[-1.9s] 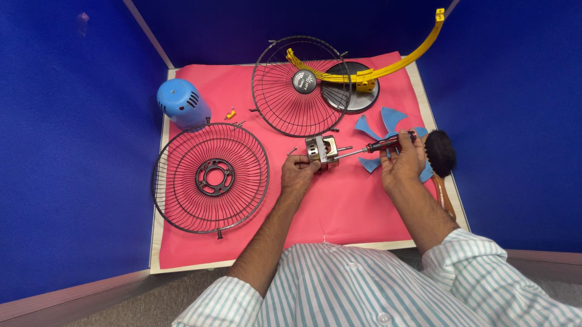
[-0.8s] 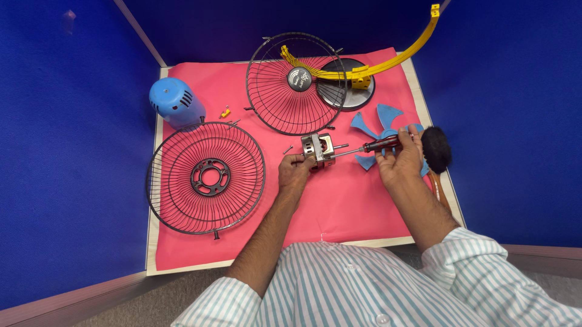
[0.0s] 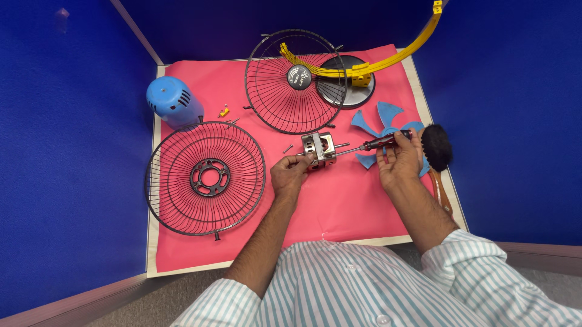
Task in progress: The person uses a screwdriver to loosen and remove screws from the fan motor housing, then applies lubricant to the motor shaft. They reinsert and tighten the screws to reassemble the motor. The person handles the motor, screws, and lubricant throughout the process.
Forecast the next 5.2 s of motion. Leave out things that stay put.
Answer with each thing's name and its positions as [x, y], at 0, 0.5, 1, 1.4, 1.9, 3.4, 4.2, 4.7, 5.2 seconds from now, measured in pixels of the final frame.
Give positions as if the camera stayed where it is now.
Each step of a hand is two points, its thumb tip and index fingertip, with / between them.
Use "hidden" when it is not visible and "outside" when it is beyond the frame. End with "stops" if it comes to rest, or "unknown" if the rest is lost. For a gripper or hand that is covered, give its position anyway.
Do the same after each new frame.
left hand: [312, 155]/[308, 159] [306, 171]/[309, 142] [320, 172]/[313, 132] [319, 171]/[310, 132] [318, 169]/[309, 132] [316, 167]/[308, 131] [315, 166]/[308, 131] [316, 166]/[308, 131] [319, 171]/[309, 132]

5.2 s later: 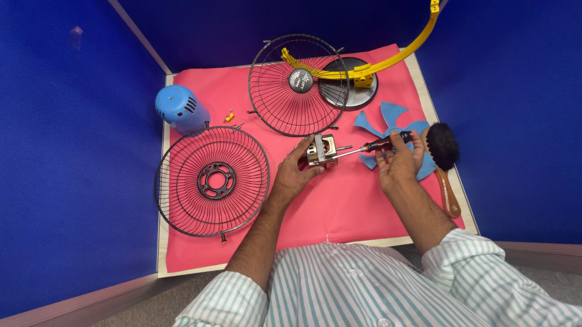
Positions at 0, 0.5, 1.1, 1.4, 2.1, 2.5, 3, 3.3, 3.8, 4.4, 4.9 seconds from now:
left hand: [321, 172]/[311, 135] [314, 161]/[310, 136] [311, 161]/[306, 137] [311, 160]/[307, 137] [312, 159]/[309, 136] stops
right hand: [394, 133]/[413, 131] [395, 134]/[410, 133] [396, 133]/[409, 130] [399, 141]/[407, 133] [397, 137]/[409, 135] [399, 144]/[407, 137] [395, 141]/[414, 132] [400, 139]/[414, 135] [404, 146]/[413, 139] [406, 146]/[411, 139] [401, 144]/[411, 141]

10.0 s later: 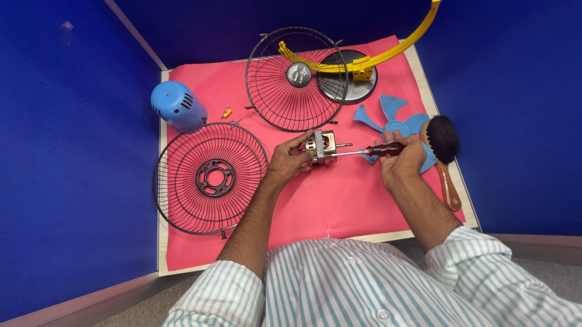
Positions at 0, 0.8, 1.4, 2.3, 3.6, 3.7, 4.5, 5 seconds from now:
screwdriver with dark red handle: [373, 151] [377, 141] [371, 143] [378, 144] [384, 143] [384, 141] [388, 139] [390, 140]
left hand: [314, 152]/[311, 131] [315, 152]/[312, 130] [312, 153]/[308, 128] [317, 154]/[308, 148] [318, 156]/[319, 156] stops
right hand: [403, 138]/[404, 132] [408, 126]/[408, 127] [403, 137]/[405, 131] [404, 134]/[419, 130] [408, 136]/[419, 132] [407, 135]/[420, 131] [406, 140]/[420, 130] [410, 139]/[413, 136]

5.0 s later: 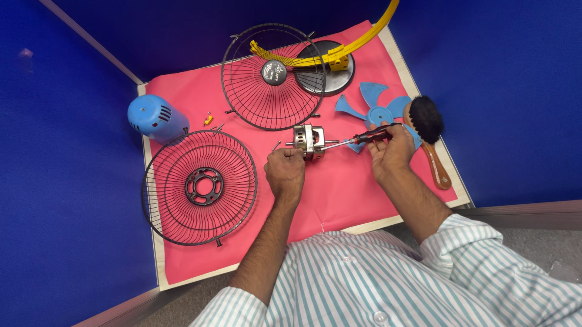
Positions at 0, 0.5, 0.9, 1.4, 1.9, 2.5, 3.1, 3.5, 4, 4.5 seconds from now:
screwdriver with dark red handle: [362, 137] [360, 139] [359, 140] [356, 138] [320, 165] stops
right hand: [389, 126]/[392, 122] [392, 123]/[395, 119] [390, 119]/[393, 123] [389, 126]/[392, 122] [356, 139]/[360, 131] [338, 138]/[337, 128] [317, 156]/[319, 157] [319, 154]/[316, 158] [318, 152]/[317, 156] [317, 153]/[318, 153]

